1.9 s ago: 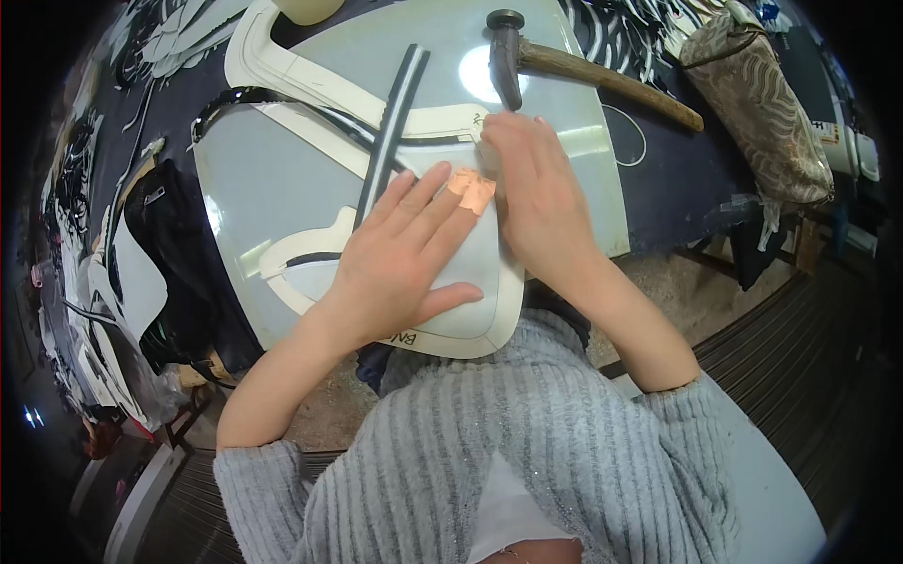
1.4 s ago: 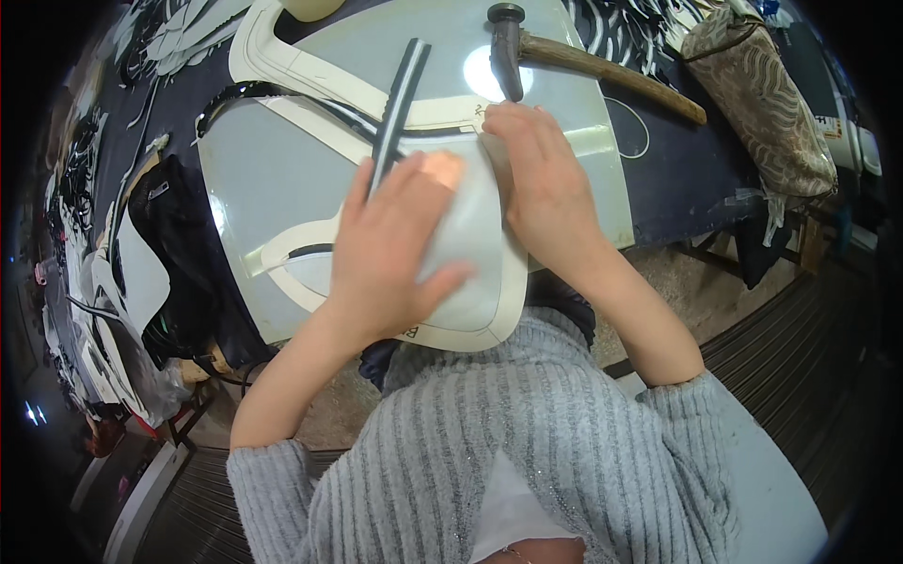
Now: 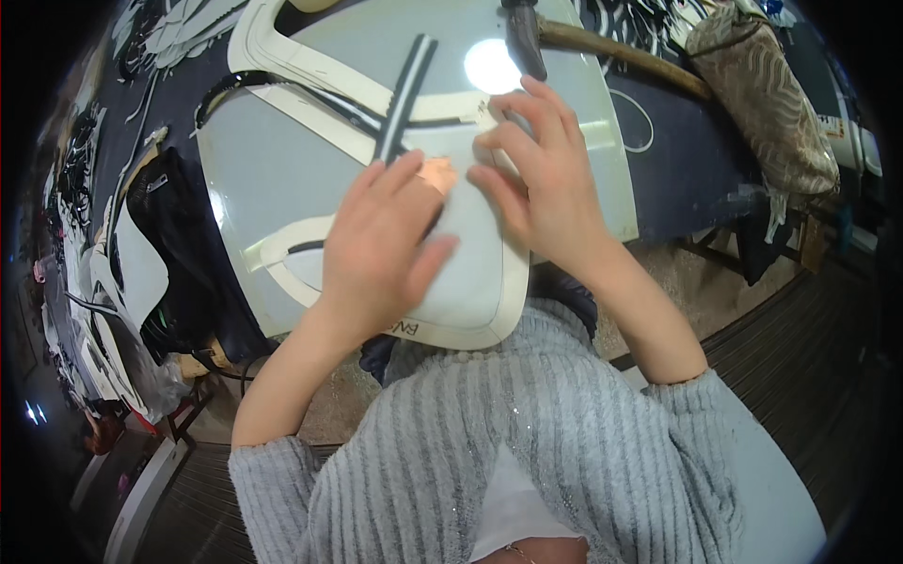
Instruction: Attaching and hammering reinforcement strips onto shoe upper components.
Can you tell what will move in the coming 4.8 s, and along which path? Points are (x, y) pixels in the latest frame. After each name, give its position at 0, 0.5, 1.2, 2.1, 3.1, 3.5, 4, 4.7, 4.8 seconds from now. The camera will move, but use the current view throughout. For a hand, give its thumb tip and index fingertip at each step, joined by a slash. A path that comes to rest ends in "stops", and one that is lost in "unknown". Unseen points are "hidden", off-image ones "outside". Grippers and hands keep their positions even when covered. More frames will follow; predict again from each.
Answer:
wooden-handled hammer: (590, 45) (590, 45) (590, 45) (590, 45) (590, 45) (590, 45) (584, 38) (513, 118) (515, 116)
gray shoe upper with black strips: (473, 268) (473, 268) (441, 268) (460, 256) (459, 260) (466, 252) (472, 250) (464, 255) (465, 254)
left hand: (453, 251)/(453, 191) (481, 308)/(470, 234) (414, 154)/(452, 92) (406, 137)/(432, 59) (423, 149)/(451, 108) (421, 136)/(430, 92) (425, 143)/(445, 108) (421, 141)/(422, 101) (418, 136)/(414, 89)
right hand: (480, 173)/(492, 145) (482, 187)/(470, 150) (461, 206)/(442, 165) (479, 228)/(455, 160) (477, 213)/(471, 147) (490, 154)/(473, 117) (583, 52)/(571, 23) (500, 134)/(551, 128) (502, 135)/(551, 128)

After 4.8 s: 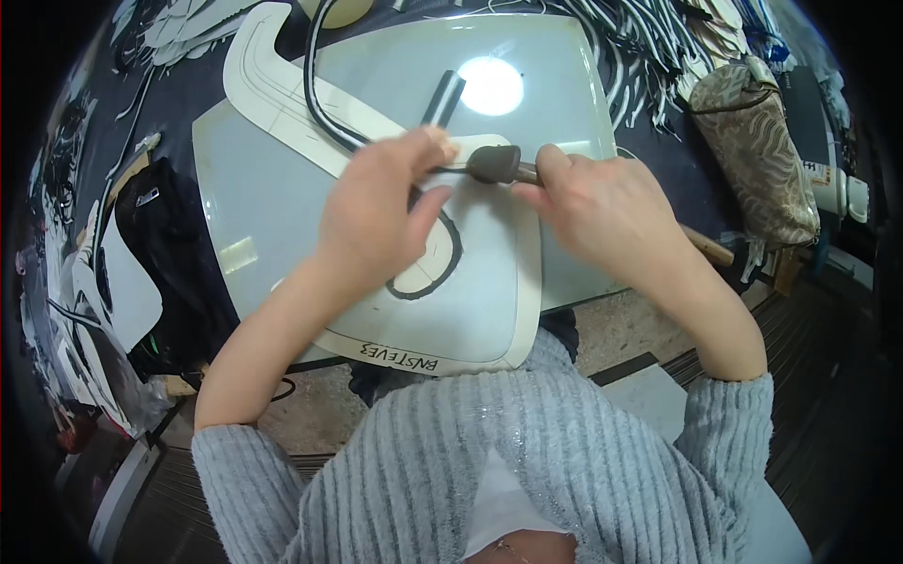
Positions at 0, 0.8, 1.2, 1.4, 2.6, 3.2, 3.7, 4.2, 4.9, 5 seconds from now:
wooden-handled hammer: (531, 173) (518, 177) (527, 174) (526, 175) (507, 162) (510, 179) (513, 154) (495, 181) (491, 184) (486, 183)
left hand: (433, 182)/(439, 140) (421, 192)/(427, 145) (418, 185)/(427, 121) (418, 186)/(428, 127) (341, 220)/(384, 159) (413, 180)/(438, 117) (409, 196)/(428, 178) (392, 179)/(404, 117) (393, 177)/(413, 133) (391, 173)/(412, 109)
right hand: (517, 192)/(563, 187) (504, 197)/(549, 187) (514, 196)/(556, 185) (515, 195)/(558, 184) (495, 189)/(538, 180) (499, 201)/(544, 192) (489, 189)/(539, 180) (483, 204)/(530, 192) (474, 205)/(520, 193) (475, 206)/(520, 194)

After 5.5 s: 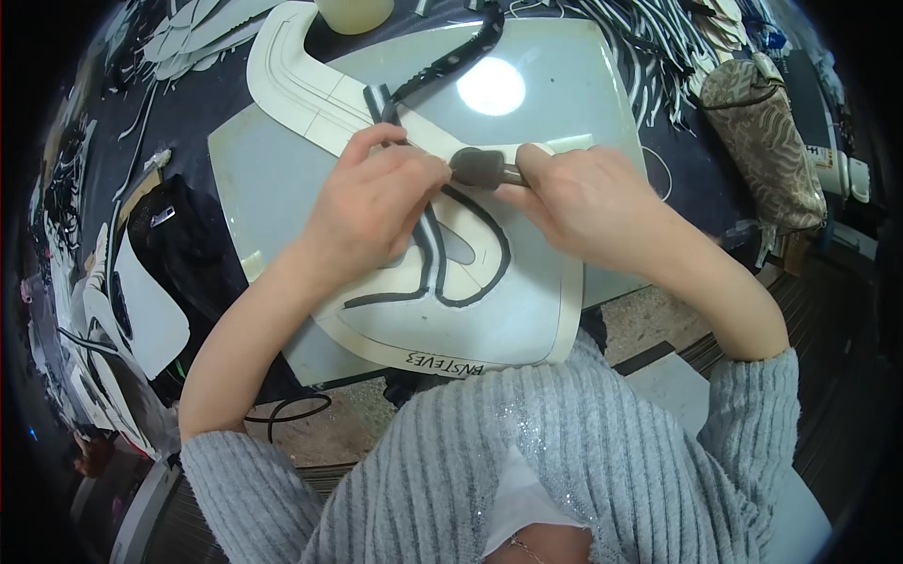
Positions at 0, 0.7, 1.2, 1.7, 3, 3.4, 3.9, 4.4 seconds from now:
wooden-handled hammer: (514, 173) (506, 158) (499, 174) (509, 144) (545, 158) (543, 160) (539, 253) (543, 230)
left hand: (423, 189)/(445, 173) (410, 185)/(426, 139) (410, 175)/(416, 105) (414, 181)/(426, 106) (406, 173)/(422, 129) (411, 163)/(439, 107) (423, 161)/(453, 104) (409, 194)/(441, 171)
right hand: (501, 191)/(546, 183) (498, 189)/(543, 181) (489, 195)/(536, 188) (490, 180)/(535, 172) (525, 165)/(531, 196) (523, 166)/(526, 188) (520, 247)/(520, 233) (525, 226)/(541, 213)

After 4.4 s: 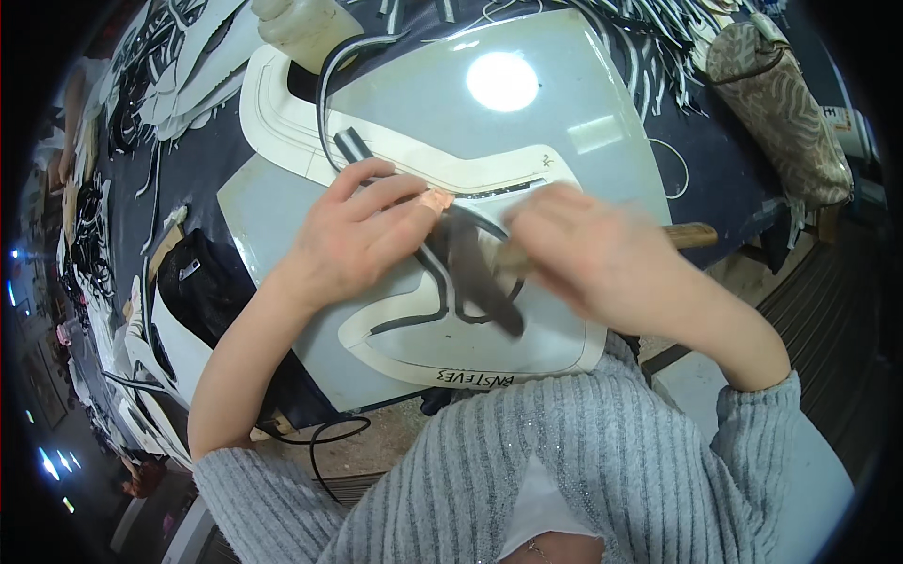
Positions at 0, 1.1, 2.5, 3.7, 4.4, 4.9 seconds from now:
wooden-handled hammer: (543, 254) (488, 177) (622, 57) stops
cream template marked BNSTEVE3: (430, 289) (430, 289) (352, 291) (429, 355) (454, 266) (458, 268)
gray shoe upper with black strips: (533, 336) (534, 322) (415, 335) (379, 396) (361, 293) (356, 325)
translucent plastic glue bottle: (310, 30) (310, 30) (310, 30) (310, 30) (309, 49) (306, 49)
left hand: (411, 228)/(437, 202) (411, 201)/(416, 187) (463, 368)/(394, 319) (401, 451)/(411, 437) (464, 344)/(438, 298) (480, 300)/(430, 257)
right hand: (526, 250)/(541, 235) (481, 202)/(532, 187) (474, 278)/(459, 228) (506, 74)/(497, 30) (303, 42)/(298, 29) (371, 175)/(327, 170)

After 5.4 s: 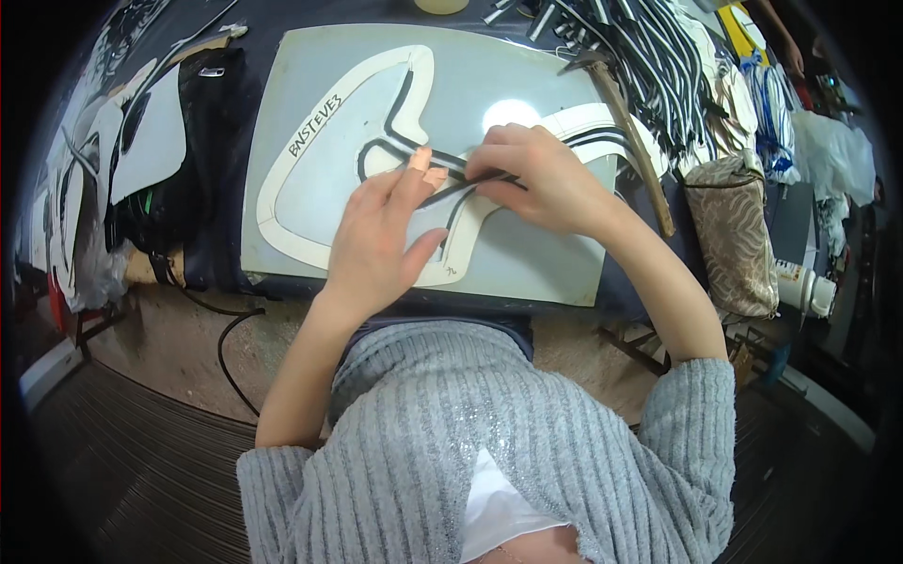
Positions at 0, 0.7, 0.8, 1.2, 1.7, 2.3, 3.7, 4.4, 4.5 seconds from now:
left hand: (435, 232)/(429, 153) (443, 239)/(462, 200) (446, 242)/(462, 201) (435, 240)/(460, 194) (430, 236)/(462, 197) (433, 239)/(459, 208) (436, 241)/(455, 211) (431, 242)/(456, 203) (431, 242)/(456, 203)
right hand: (491, 193)/(483, 179) (536, 175)/(525, 137) (546, 167)/(531, 131) (450, 121)/(440, 109) (487, 163)/(468, 146) (470, 169)/(480, 153) (505, 188)/(495, 184) (616, 131)/(612, 101) (617, 133)/(613, 100)

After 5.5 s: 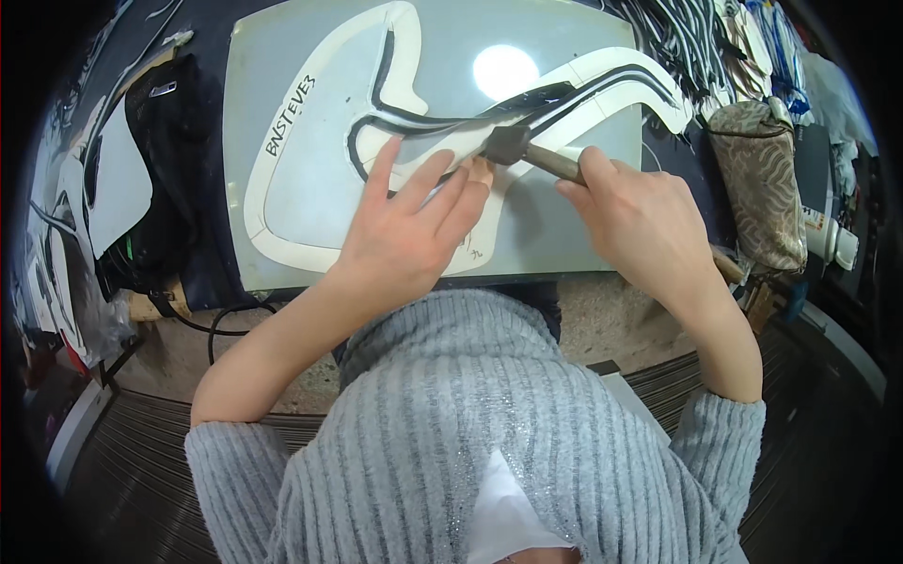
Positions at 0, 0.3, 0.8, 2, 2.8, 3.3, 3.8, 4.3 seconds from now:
wooden-handled hammer: (559, 166) (562, 170) (565, 160) (546, 176) (535, 176) (516, 164) (487, 195) (466, 198)
left hand: (443, 221)/(477, 170) (446, 214)/(459, 160) (440, 214)/(462, 172) (431, 209)/(447, 178) (416, 208)/(429, 182) (411, 218)/(424, 189) (404, 219)/(416, 173) (409, 239)/(421, 202)
right hand: (561, 189)/(601, 188) (562, 190)/(598, 189) (552, 188)/(593, 187) (535, 204)/(577, 202) (518, 218)/(560, 214) (488, 188)/(517, 181) (466, 213)/(499, 203) (453, 215)/(493, 205)

